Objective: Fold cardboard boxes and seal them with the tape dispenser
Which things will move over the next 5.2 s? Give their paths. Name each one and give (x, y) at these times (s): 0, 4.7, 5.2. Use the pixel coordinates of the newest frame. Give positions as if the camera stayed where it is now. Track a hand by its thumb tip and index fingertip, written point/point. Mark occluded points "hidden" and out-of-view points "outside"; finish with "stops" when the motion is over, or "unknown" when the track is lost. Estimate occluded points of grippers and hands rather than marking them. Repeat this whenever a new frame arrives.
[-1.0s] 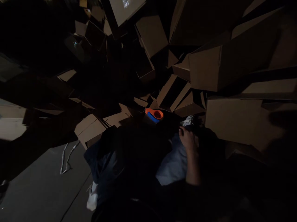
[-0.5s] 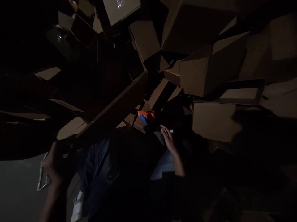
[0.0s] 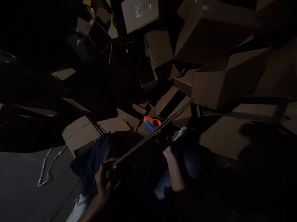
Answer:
brown cardboard box: (151, 141) (141, 139) (141, 140)
left hand: (114, 167)/(114, 163) (138, 152)/(138, 143) (139, 152)/(139, 143)

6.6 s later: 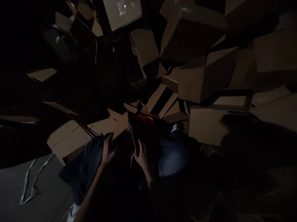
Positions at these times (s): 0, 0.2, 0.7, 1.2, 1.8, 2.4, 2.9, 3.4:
brown cardboard box: (124, 139) (123, 138) (127, 138) (131, 139) (127, 139) (120, 140) (129, 144) (128, 141)
left hand: (117, 146)/(112, 135) (114, 145)/(108, 136) (124, 150)/(124, 145) (127, 152)/(126, 146) (118, 149)/(118, 142) (110, 148)/(107, 138) (116, 159)/(118, 143) (116, 155)/(118, 141)
right hand: (137, 150)/(139, 140) (137, 150)/(138, 139) (133, 144)/(136, 139) unknown

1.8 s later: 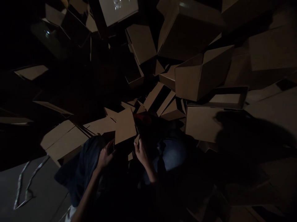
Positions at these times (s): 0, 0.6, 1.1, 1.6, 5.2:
brown cardboard box: (124, 138) (117, 140) (127, 144) (126, 141) (128, 148)
left hand: (115, 149)/(115, 142) (107, 149)/(103, 138) (114, 159)/(115, 143) (114, 155)/(115, 140) (135, 150)/(132, 138)
right hand: (134, 143)/(136, 136) (132, 148)/(134, 142) (135, 153)/(135, 151) (130, 147)/(134, 148) (140, 149)/(141, 151)

